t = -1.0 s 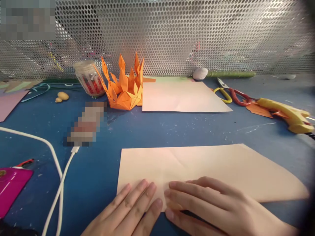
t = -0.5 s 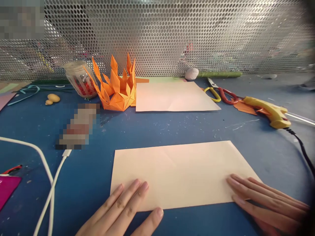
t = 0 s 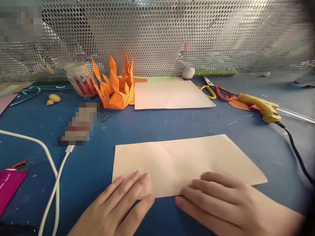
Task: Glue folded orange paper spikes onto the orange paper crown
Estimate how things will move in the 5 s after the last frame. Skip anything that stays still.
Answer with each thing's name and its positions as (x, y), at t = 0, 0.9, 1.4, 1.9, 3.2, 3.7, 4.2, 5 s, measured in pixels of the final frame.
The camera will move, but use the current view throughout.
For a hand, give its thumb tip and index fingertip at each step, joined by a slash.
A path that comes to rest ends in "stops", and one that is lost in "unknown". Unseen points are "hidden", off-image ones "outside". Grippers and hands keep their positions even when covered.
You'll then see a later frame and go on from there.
cream paper sheet half: (185, 164) (186, 166) (181, 169) (181, 169) (178, 179) (179, 179) (203, 166) (211, 200)
left hand: (130, 213)/(153, 195) (137, 226)/(131, 210) (133, 215)/(123, 213) (140, 230)/(137, 217) unknown

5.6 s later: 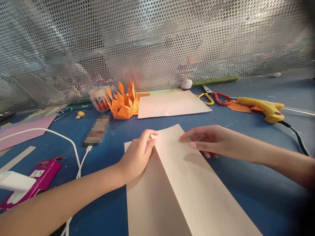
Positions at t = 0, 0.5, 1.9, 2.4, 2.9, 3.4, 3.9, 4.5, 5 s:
cream paper sheet half: (197, 180) (191, 175) (185, 174) (182, 175) (182, 174) (184, 174) (187, 172) (185, 172) (188, 171)
cream paper sheet half: (150, 187) (147, 182) (144, 180) (143, 180) (143, 179) (143, 180) (144, 174) (143, 174) (147, 172)
left hand: (155, 139)/(159, 139) (150, 146)/(153, 139) (150, 147)/(155, 142) (151, 147)/(155, 139) (150, 147)/(156, 143) (149, 147)/(155, 149) (152, 155)/(157, 144) (156, 167)/(160, 148) (163, 166)/(161, 142)
right hand: (187, 147)/(178, 142) (181, 146)/(178, 138) (181, 147)/(180, 140) (182, 149)/(181, 140) (182, 150)/(180, 143) (183, 148)/(182, 143) (182, 143)/(180, 140) (183, 145)/(181, 147) (188, 141)/(183, 143)

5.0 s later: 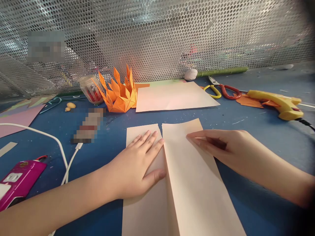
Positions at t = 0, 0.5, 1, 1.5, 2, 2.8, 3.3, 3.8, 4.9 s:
cream paper sheet half: (194, 176) (200, 172) (198, 173) (198, 173) (201, 170) (204, 169) (205, 168) (206, 168) (204, 164)
cream paper sheet half: (147, 177) (148, 176) (148, 175) (148, 175) (149, 173) (151, 170) (152, 169) (153, 168) (150, 163)
left hand: (166, 170)/(163, 141) (164, 161)/(161, 139) (162, 157)/(162, 142) (161, 158)/(166, 147) (180, 199)/(166, 149) (179, 187)/(169, 154) (183, 192)/(175, 159) (193, 226)/(175, 159) (189, 206)/(172, 158)
right hand: (196, 141)/(188, 142) (195, 137)/(187, 137) (196, 141)/(187, 142) (198, 140)/(188, 143) (196, 138)/(191, 139) (200, 140)/(191, 142) (208, 142)/(194, 143) (201, 140)/(193, 141) (202, 141)/(192, 144)

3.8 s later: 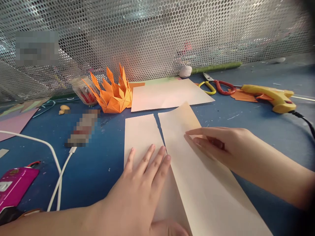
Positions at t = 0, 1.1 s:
left hand: (188, 228)/(170, 158) (184, 207)/(167, 158)

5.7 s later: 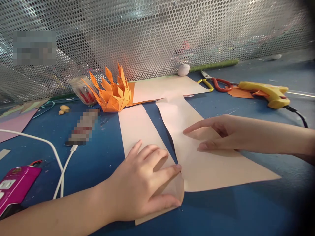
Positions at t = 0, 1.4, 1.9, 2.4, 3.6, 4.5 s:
cream paper sheet half: (202, 146) hidden (206, 145) hidden (193, 126) (206, 130)
cream paper sheet half: (147, 149) (149, 149) (149, 147) (151, 148) (171, 174) (170, 143)
left hand: (183, 205)/(180, 172) (174, 196)/(194, 197) (174, 199)/(195, 198) (186, 229)/(181, 153) outside/(199, 214) (170, 158)/(159, 168)

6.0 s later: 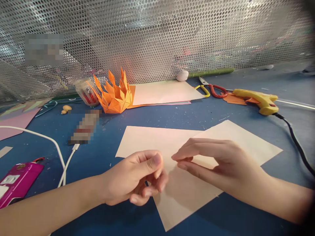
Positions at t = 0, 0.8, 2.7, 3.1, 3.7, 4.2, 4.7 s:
cream paper sheet half: (214, 164) (215, 164) hidden (215, 154) (222, 158) (224, 162) (220, 157)
left hand: (170, 151)/(154, 175) (185, 190)/(171, 184) (161, 145)/(154, 164) (163, 154)/(156, 164) (153, 168)/(165, 174) (156, 169)/(164, 167) (166, 185)/(175, 178)
right hand: (179, 163)/(173, 163) (182, 153)/(176, 158) unknown

